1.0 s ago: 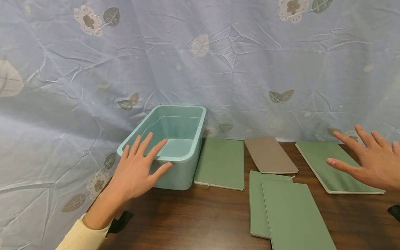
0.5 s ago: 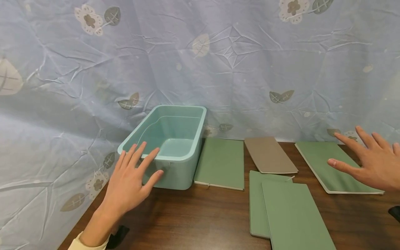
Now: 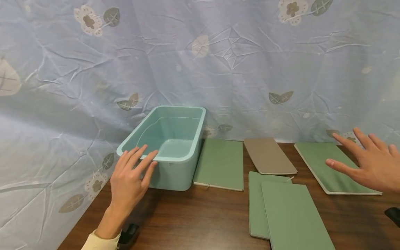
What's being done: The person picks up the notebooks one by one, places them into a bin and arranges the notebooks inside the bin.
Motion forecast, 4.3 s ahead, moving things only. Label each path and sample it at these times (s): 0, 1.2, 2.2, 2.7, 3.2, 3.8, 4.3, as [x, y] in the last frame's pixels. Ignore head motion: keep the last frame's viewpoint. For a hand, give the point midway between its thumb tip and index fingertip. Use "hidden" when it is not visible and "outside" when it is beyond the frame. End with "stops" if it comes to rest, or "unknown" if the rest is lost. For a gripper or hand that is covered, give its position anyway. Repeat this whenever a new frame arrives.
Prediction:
green notebook: [332, 168] [332, 168] [330, 166] [330, 166] [323, 168] [316, 171] [316, 171]
right hand: [320, 145] [322, 153] [321, 171] [320, 172] [312, 174] [306, 176] [310, 176]

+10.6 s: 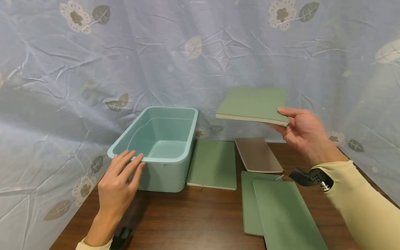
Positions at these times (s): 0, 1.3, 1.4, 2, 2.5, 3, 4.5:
green notebook: [253, 105] [188, 102] [183, 103] [169, 103] [168, 106] [162, 120] [168, 149]
right hand: [269, 106] [203, 103] [197, 104] [182, 103] [179, 107] [173, 117] [170, 129]

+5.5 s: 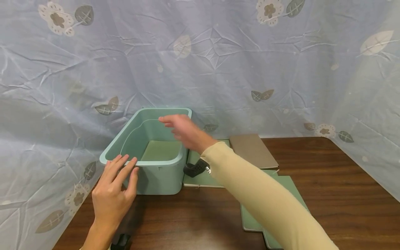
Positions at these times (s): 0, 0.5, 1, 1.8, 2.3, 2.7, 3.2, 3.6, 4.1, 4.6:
right hand: [155, 121] [158, 129] [165, 134] [187, 133] unknown

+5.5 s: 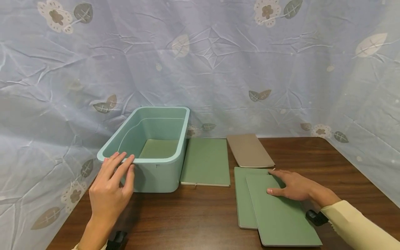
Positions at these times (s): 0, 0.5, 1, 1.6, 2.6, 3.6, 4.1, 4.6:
green notebook: [280, 208] [280, 208] [280, 206] [280, 203] [255, 154] [245, 107] [244, 106] [231, 105]
right hand: [260, 179] [264, 179] [274, 175] [275, 172] [267, 134] [267, 92] [264, 91] [252, 93]

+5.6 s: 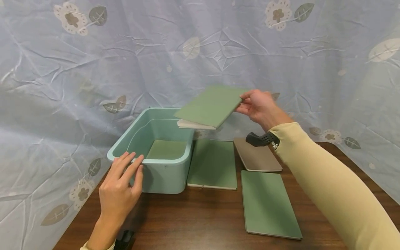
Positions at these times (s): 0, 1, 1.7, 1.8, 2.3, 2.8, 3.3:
green notebook: [211, 107] [180, 113] [173, 115] [173, 116] [172, 121] [170, 132] [174, 140]
right hand: [233, 96] [201, 101] [195, 104] [195, 104] [191, 107] [187, 115] [179, 117]

